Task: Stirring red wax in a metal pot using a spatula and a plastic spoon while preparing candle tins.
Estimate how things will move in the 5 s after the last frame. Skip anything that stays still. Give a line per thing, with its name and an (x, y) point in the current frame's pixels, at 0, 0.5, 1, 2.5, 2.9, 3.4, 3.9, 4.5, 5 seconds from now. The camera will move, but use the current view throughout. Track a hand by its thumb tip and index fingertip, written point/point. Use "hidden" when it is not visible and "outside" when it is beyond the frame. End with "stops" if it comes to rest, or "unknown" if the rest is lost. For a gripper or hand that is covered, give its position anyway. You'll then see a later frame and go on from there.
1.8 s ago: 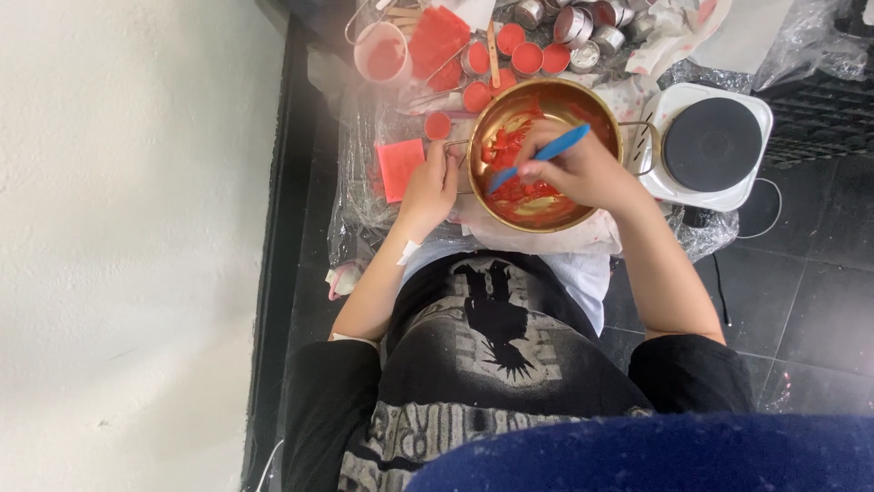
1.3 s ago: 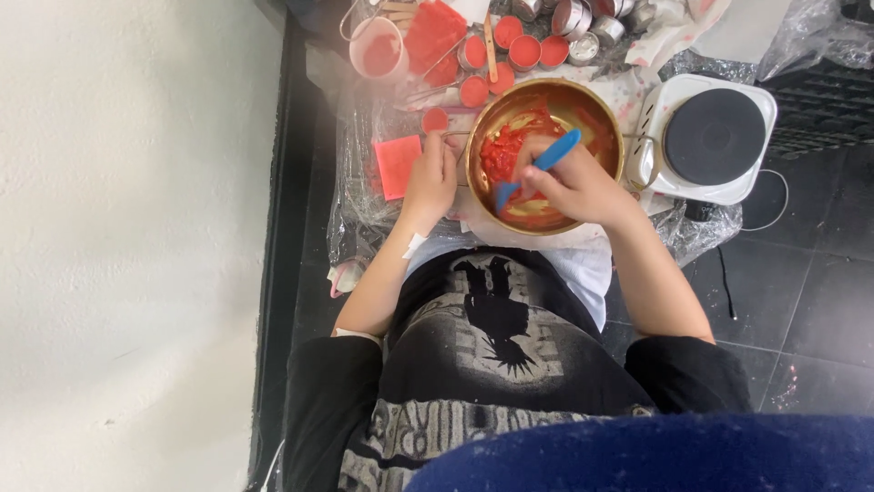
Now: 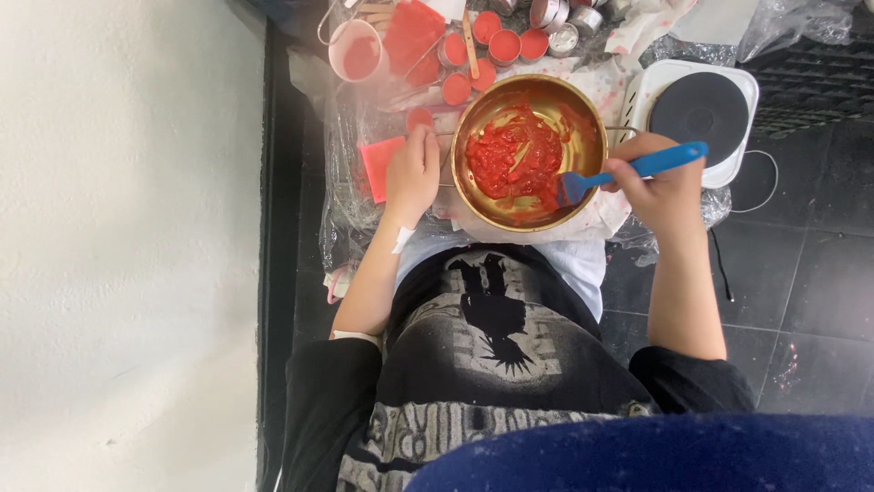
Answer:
gold metal pot: (529, 152) (536, 156) (512, 158) (509, 148) stops
blue silicone spatula: (632, 169) (598, 185) (555, 201) (505, 206) (536, 184) (522, 168) (535, 196) (544, 202) (580, 184)
left hand: (431, 136)/(432, 141) (440, 145)/(443, 146) (420, 167)/(418, 162) (435, 194)/(422, 191) (437, 194)/(423, 191) (435, 195)/(421, 190) (438, 194)/(423, 188) stops
right hand: (605, 161)/(613, 168) (575, 172)/(583, 179) (560, 204)/(562, 193) (496, 204)/(500, 204) (517, 183)/(519, 181) (502, 187)/(509, 182) (524, 197)/(526, 199) (535, 201)/(538, 206) (563, 178)/(567, 171)

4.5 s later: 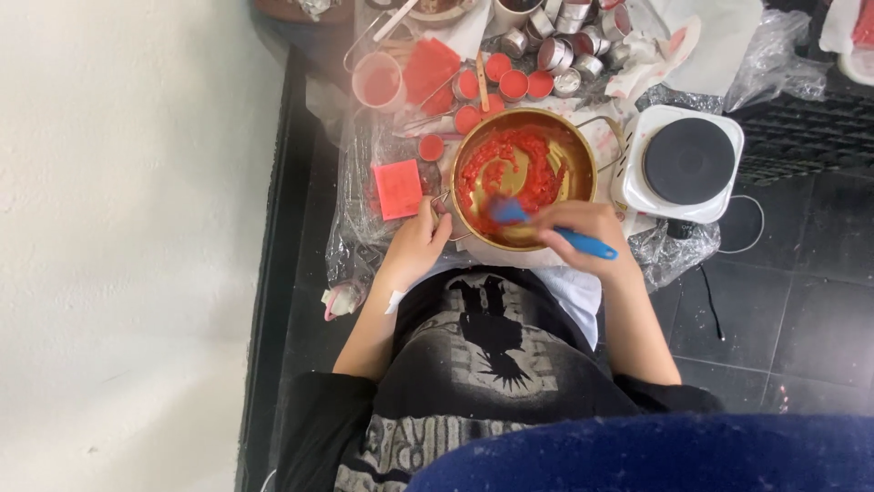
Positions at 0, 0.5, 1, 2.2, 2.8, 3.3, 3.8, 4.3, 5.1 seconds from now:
blue silicone spatula: (552, 230) (585, 215) (592, 205) (561, 177) (582, 175) (583, 185) (578, 202) (540, 217) (528, 221)
small tin of red wax: (430, 146) (430, 146) (430, 146) (430, 146) (430, 146) (430, 146) (430, 146) (429, 146) (501, 180)
left hand: (449, 217)/(436, 212) (451, 218)/(440, 207) (451, 220)/(441, 207) (451, 218)/(444, 209) (447, 214)/(441, 204) (450, 217)/(440, 208) (459, 220)/(442, 195) (432, 163)/(427, 128) (511, 206)/(495, 151)
right hand: (543, 228)/(546, 233) (570, 209)/(574, 203) (593, 176)/(580, 197) (565, 155)/(557, 170) (586, 147)/(572, 170) (560, 167)/(556, 199) (562, 196)/(554, 211) (524, 232)/(527, 221) (527, 187)/(526, 172)

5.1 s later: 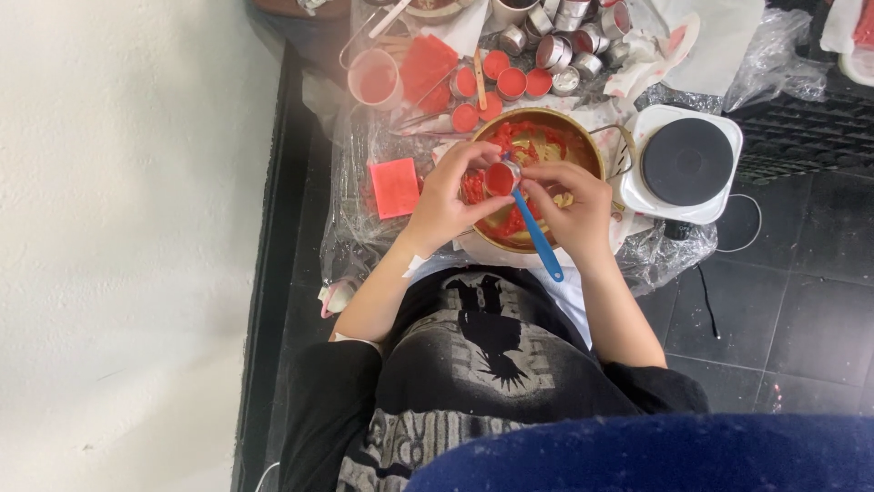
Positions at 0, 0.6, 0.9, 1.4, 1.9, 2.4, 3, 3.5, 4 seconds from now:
small tin of red wax: (501, 178) (507, 183) (507, 183) (508, 182) (513, 182) stops
left hand: (511, 203)/(495, 148) (509, 198)/(507, 164) (513, 202)/(505, 163) (516, 200)/(504, 163) (514, 197)/(508, 166) (519, 196)/(514, 169) (523, 195)/(524, 174) stops
right hand: (527, 184)/(526, 169) (530, 187)/(530, 181) (529, 191)/(533, 178) (530, 192)/(535, 186) (525, 198)/(547, 170) (537, 193)/(557, 168) (536, 188)/(556, 166) (539, 188)/(564, 165) (535, 184)/(542, 177)

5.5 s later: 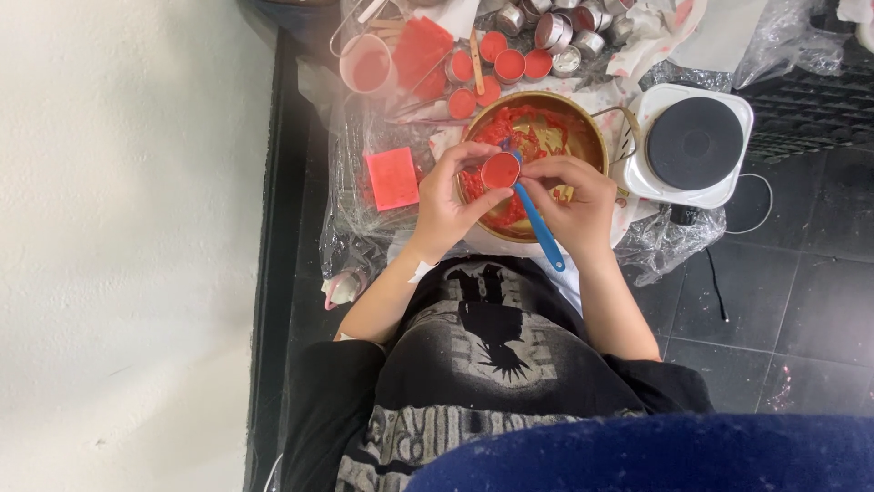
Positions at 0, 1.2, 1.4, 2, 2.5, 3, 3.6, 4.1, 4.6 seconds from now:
blue silicone spatula: (530, 206) (530, 206) (530, 206) (530, 206) (530, 206) (570, 157) (547, 141) (629, 158) (650, 149)
small tin of red wax: (500, 169) (501, 172) (501, 169) (413, 128) stops
left hand: (509, 192)/(485, 146) (501, 183)/(487, 145) (500, 180)/(487, 147) (438, 141)/(411, 113) (428, 165)/(422, 152) (446, 178)/(445, 155) (442, 177)/(436, 152) (453, 175)/(444, 149) (452, 188)/(441, 148)
right hand: (524, 180)/(526, 169) (518, 180)/(522, 170) (518, 178)/(522, 174) (552, 175)/(538, 161) (579, 236)/(543, 226) (572, 163)/(574, 147) (564, 141)/(569, 129) (648, 139)/(660, 149) (638, 135)/(657, 136)

